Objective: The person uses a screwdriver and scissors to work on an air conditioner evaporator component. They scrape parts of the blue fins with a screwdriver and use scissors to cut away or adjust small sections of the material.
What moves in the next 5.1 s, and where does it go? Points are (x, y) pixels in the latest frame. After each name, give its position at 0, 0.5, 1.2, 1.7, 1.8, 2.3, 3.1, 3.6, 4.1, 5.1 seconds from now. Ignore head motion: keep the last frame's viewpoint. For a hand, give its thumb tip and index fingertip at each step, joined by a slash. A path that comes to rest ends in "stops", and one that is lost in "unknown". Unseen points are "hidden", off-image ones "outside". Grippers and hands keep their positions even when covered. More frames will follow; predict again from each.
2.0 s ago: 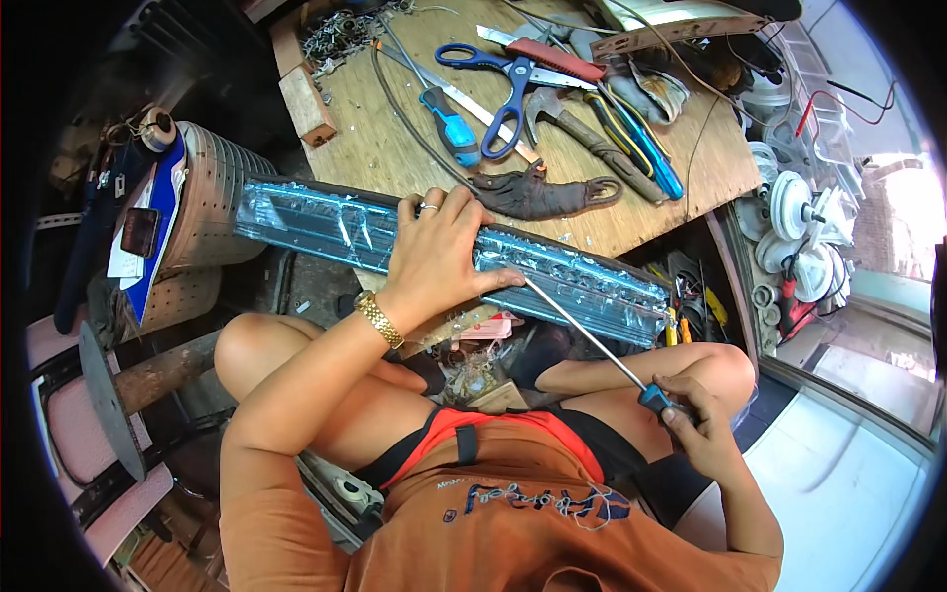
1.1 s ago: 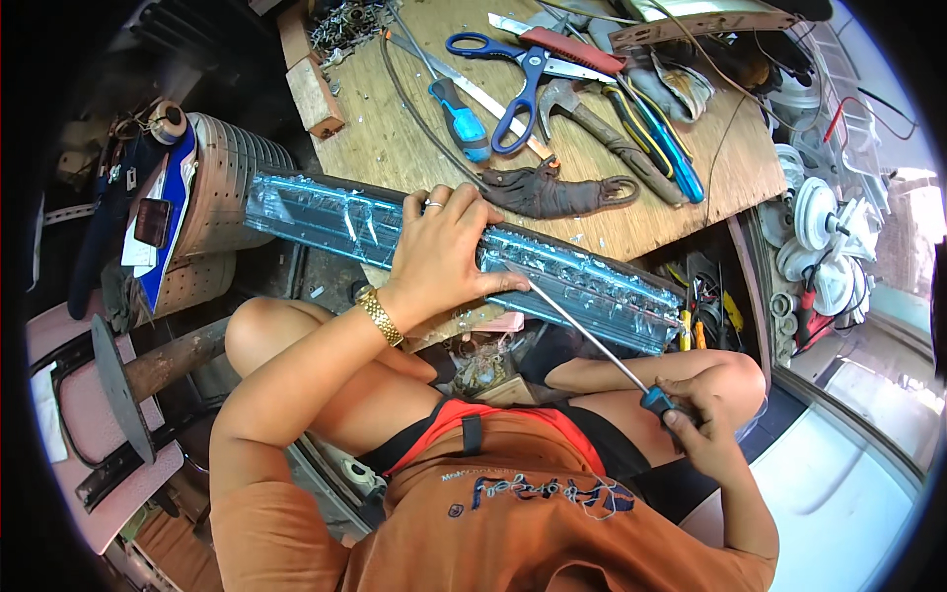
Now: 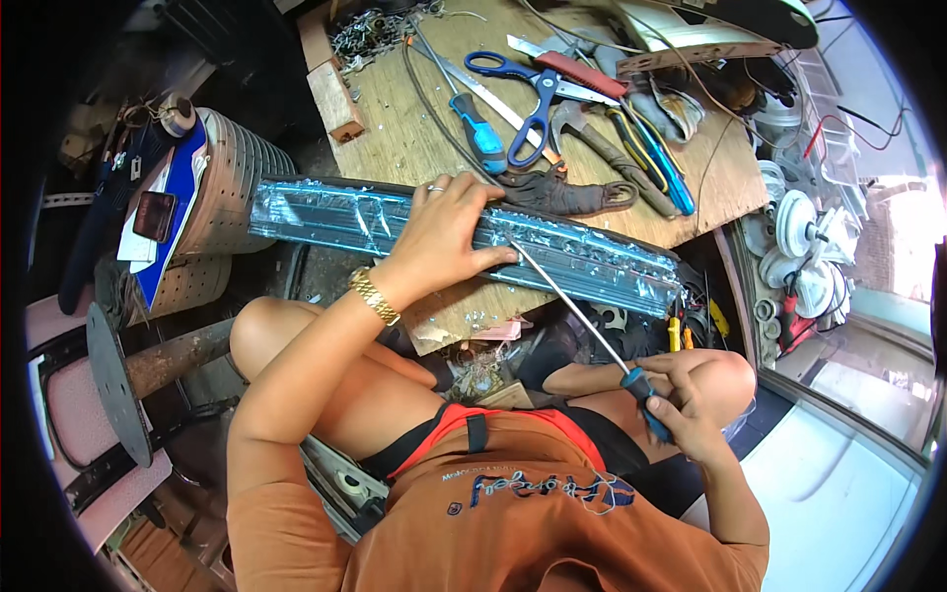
blue-finned evaporator coil: (485, 237) (477, 233) (477, 235) (478, 240) (478, 236) (475, 235) (449, 231) (453, 229) (452, 229) (474, 231)
long screwdriver with blue and black handle: (599, 339) (602, 339) (603, 324) (603, 325) (599, 327) (602, 325) (573, 319) (559, 317) (567, 322) (579, 323)
left hand: (511, 263)/(499, 198) (510, 257)/(469, 199) (510, 257)/(470, 199) (508, 262)/(475, 206) (505, 259)/(472, 203) (507, 262)/(472, 199) (471, 259)/(449, 191) (479, 257)/(450, 197) (482, 254)/(446, 199) (507, 252)/(459, 197)
right hand: (646, 400)/(643, 363) (650, 410)/(638, 372) (657, 389)/(640, 352) (661, 385)/(644, 352) (651, 389)/(635, 354) (658, 388)/(640, 351) (635, 391)/(617, 351) (613, 394)/(601, 356) (621, 400)/(606, 361) (623, 402)/(613, 362)

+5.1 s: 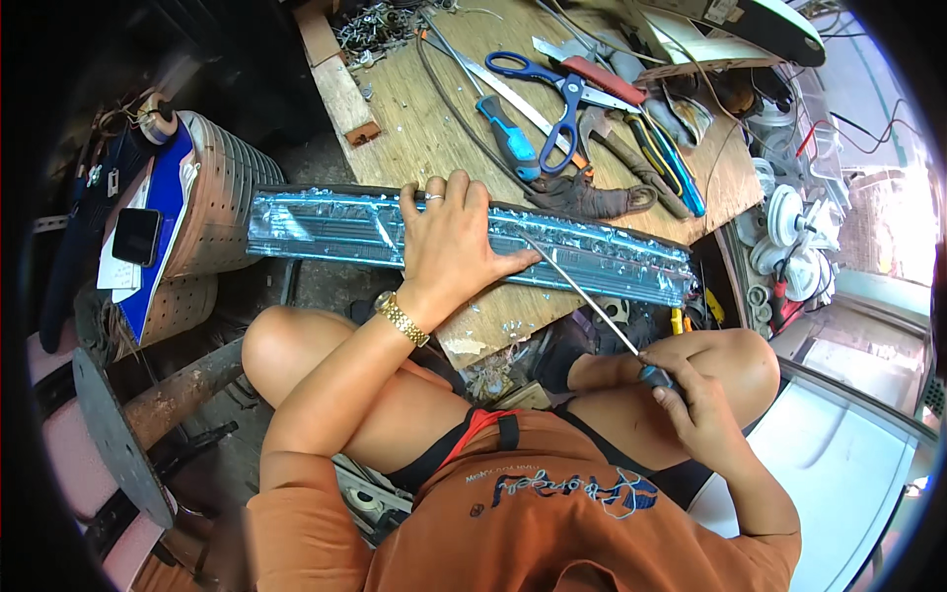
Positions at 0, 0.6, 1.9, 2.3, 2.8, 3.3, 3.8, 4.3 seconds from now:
blue-finned evaporator coil: (496, 237) (491, 242) (481, 277) (481, 275) (481, 275) (482, 274) (476, 276) (471, 273)
long screwdriver with blue and black handle: (610, 323) (626, 336) (604, 366) (600, 355) (601, 361) (562, 342) (582, 350) (548, 333)
left hand: (530, 256)/(478, 202) (527, 261)/(472, 207) (505, 292)/(474, 231) (508, 289)/(475, 235) (507, 287)/(471, 232) (497, 297)/(471, 230) (489, 297)/(459, 227) (486, 289)/(451, 226)
right hand: (657, 393)/(645, 357) (683, 409)/(668, 378) (653, 437)/(641, 397) (652, 421)/(637, 388) (656, 426)/(641, 389) (611, 413)/(599, 379) (641, 415)/(625, 380) (607, 393)/(588, 360)

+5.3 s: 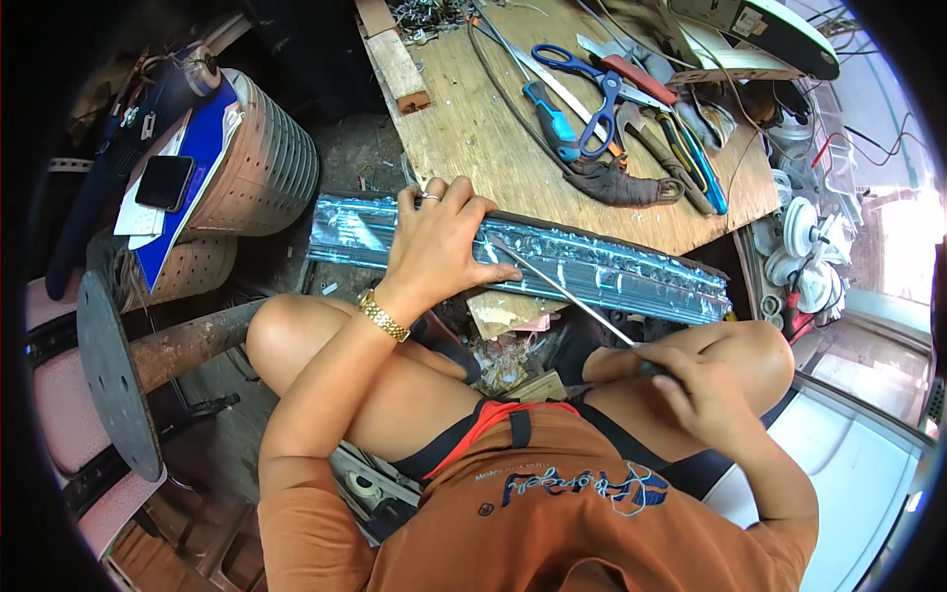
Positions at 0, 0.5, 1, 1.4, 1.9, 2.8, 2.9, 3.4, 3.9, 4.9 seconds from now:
blue-finned evaporator coil: (515, 259) (519, 250) (508, 242) (527, 243) (539, 246) (529, 246) (529, 246) (569, 244) (557, 229) (573, 219)
long screwdriver with blue and black handle: (595, 315) (620, 323) (629, 301) (583, 309) (634, 327) (678, 206) (696, 149) (631, 74) (584, 58) (605, 83)
left hand: (512, 278)/(489, 215) (513, 269)/(482, 208) (519, 266)/(481, 212) (510, 252)/(473, 208) (522, 231)/(498, 198) (379, 123)/(363, 99) (333, 140)/(314, 142) (399, 158)/(382, 144) (378, 154)/(371, 152) (372, 125)/(370, 123)
right hand: (666, 383)/(649, 351) (679, 395)/(665, 361) (698, 349)/(679, 327) (631, 379)/(622, 344) (683, 398)/(674, 364) (739, 320)/(749, 268) (737, 273)/(753, 214) (661, 135)/(659, 93) (623, 76)/(618, 62) (636, 32)/(641, 21)

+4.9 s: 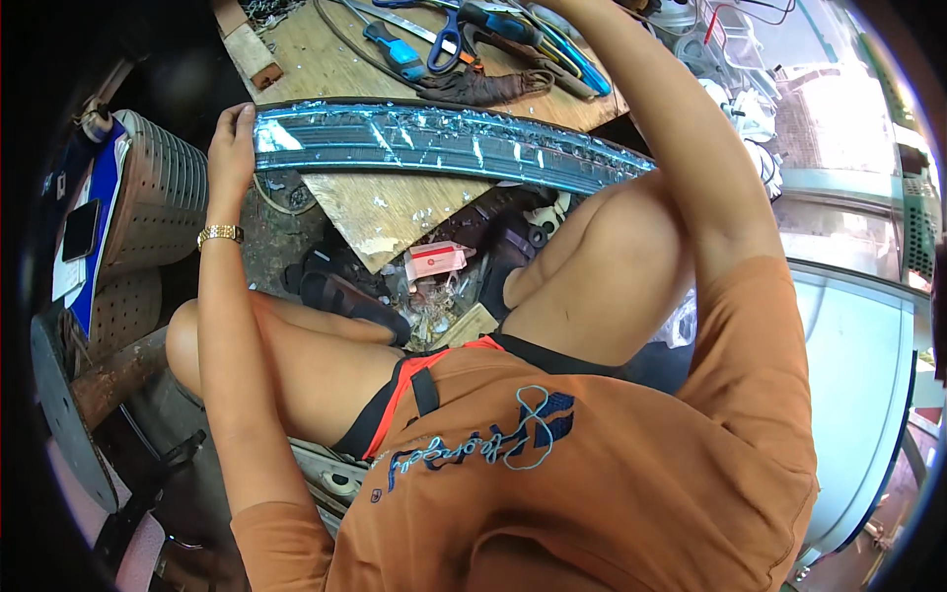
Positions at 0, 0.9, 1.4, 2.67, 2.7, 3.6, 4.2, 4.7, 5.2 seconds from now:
blue-finned evaporator coil: (459, 141) (448, 139) (448, 139) (423, 137) (423, 138) (436, 129) (424, 136) (380, 135) (406, 139)
red utility knife: hidden hidden (391, 72) (460, 78) (465, 80) (534, 91) (447, 77) (443, 100) (464, 103)
left hand: (248, 107)/(249, 108) (534, 357)/(533, 345) (380, 136)/(380, 129) (303, 91)/(293, 85) (303, 91)/(293, 85) (297, 89)/(288, 86) (305, 88)/(293, 83) stops
right hand: outside outside (406, 82)/(407, 68) (373, 118)/(380, 112) (378, 117)/(382, 113) (451, 124)/(462, 115) (356, 110)/(370, 102) (354, 116)/(363, 110) (371, 121)/(380, 115)

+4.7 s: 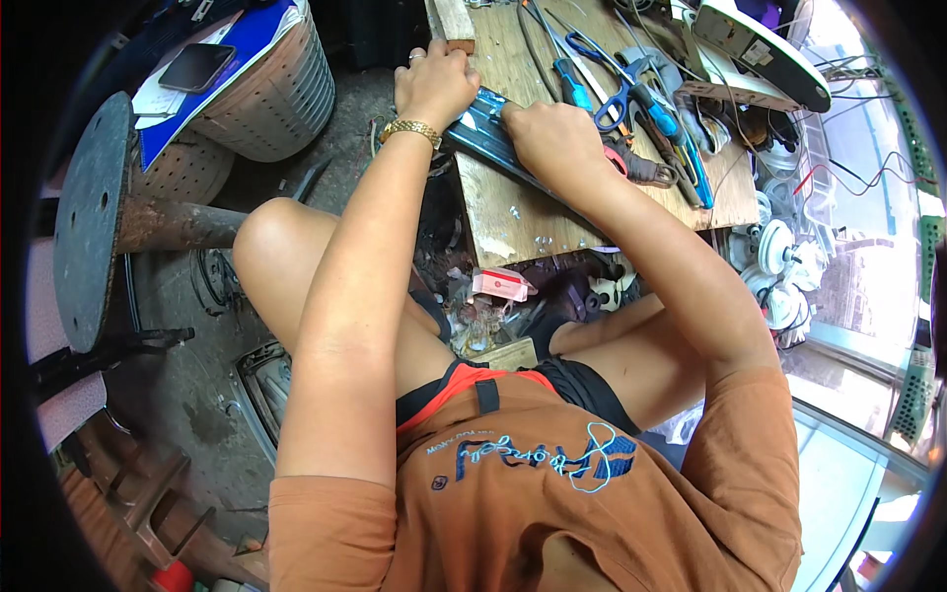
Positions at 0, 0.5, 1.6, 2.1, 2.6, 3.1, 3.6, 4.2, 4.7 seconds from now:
blue-finned evaporator coil: (511, 151) (530, 166) (567, 176) (574, 194) (578, 203) (568, 208) (572, 209) (577, 213) (582, 189)
long screwdriver with blue and black handle: (627, 78) (627, 78) (627, 78) (627, 78) (654, 91) (674, 247) (667, 249) (717, 230) (691, 184)
red utility knife: (610, 157) (624, 169) (689, 231) (634, 64) (658, 83) stops
left hand: (470, 76)/(458, 64) (473, 76)/(460, 65) (469, 72)/(457, 67) (456, 77)/(442, 75) (455, 81)/(440, 76) (454, 83)/(446, 82) (458, 81)/(447, 81) (452, 93)/(439, 92) (529, 131)/(540, 87)
right hand: (513, 125)/(520, 124) (525, 137)/(531, 136) (602, 196)/(611, 193) (636, 85)/(641, 61) (665, 130)/(675, 98) (712, 300)/(711, 258) (705, 288)/(702, 259) (742, 300)/(748, 259) (729, 250)/(727, 211)

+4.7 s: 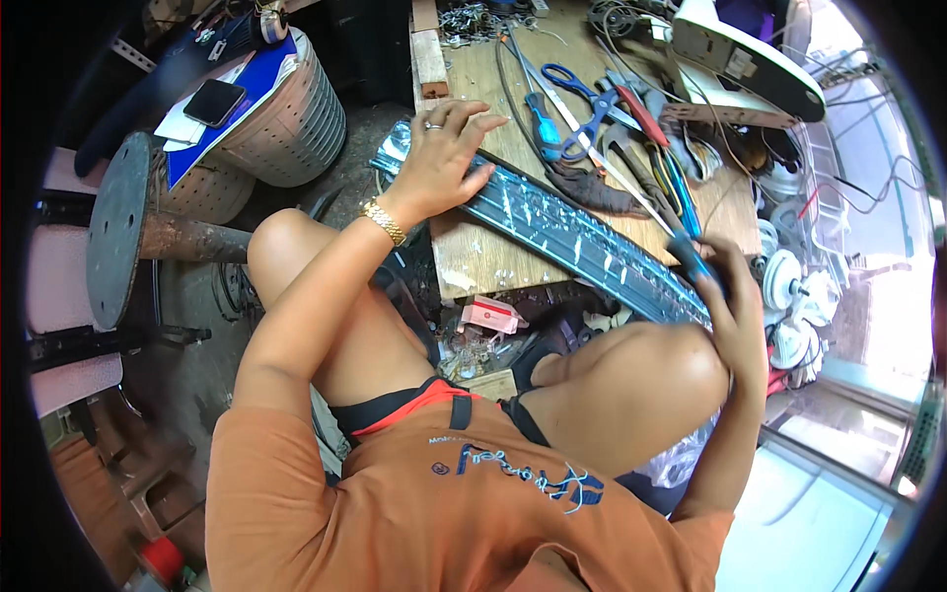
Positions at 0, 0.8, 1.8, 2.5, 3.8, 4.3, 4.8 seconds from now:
blue-finned evaporator coil: (550, 225) (553, 214) (541, 214) (537, 219) (531, 231) (527, 233) (530, 242)
long screwdriver with blue and black handle: (654, 215) (570, 219) (570, 219) (570, 219) (599, 289) (569, 317) (577, 320)
left hand: (495, 169)/(502, 126) (525, 182)/(522, 160) (507, 177)/(514, 162) (484, 178)/(488, 121) (519, 243)/(506, 188) (513, 248)/(503, 192) (507, 249)/(496, 189)
right hand: (697, 284)/(698, 241) (611, 435)/(569, 406) (630, 420)/(600, 369) (621, 277)/(621, 223) (652, 393)/(643, 345) (595, 408)/(598, 374) (606, 409)/(611, 369)

